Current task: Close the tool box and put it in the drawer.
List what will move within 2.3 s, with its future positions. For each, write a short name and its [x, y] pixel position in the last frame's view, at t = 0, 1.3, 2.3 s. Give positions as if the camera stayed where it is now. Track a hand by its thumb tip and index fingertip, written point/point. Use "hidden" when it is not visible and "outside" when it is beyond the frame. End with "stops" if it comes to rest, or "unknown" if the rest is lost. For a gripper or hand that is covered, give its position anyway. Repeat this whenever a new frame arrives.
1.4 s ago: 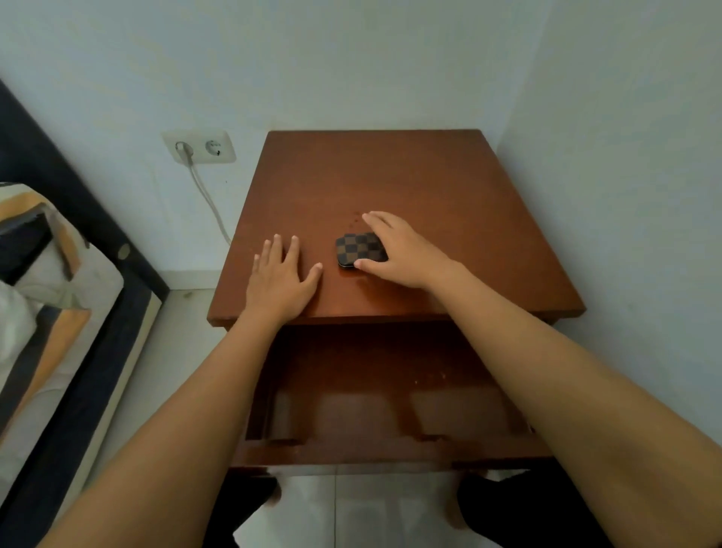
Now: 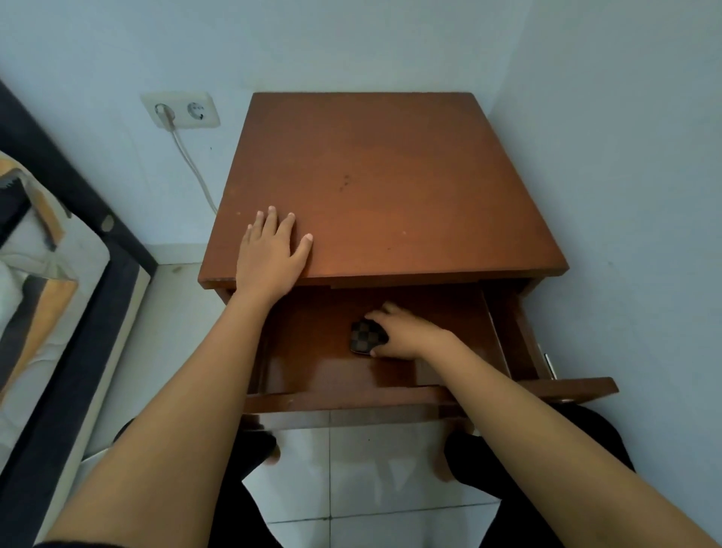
wooden drawer with lock: [400, 356] [386, 331] [381, 312]
left hand: [309, 233]/[289, 210] [356, 312]/[311, 247] [344, 307]/[305, 259]
right hand: [369, 353]/[364, 314] [388, 316]/[400, 258] [401, 323]/[403, 276]

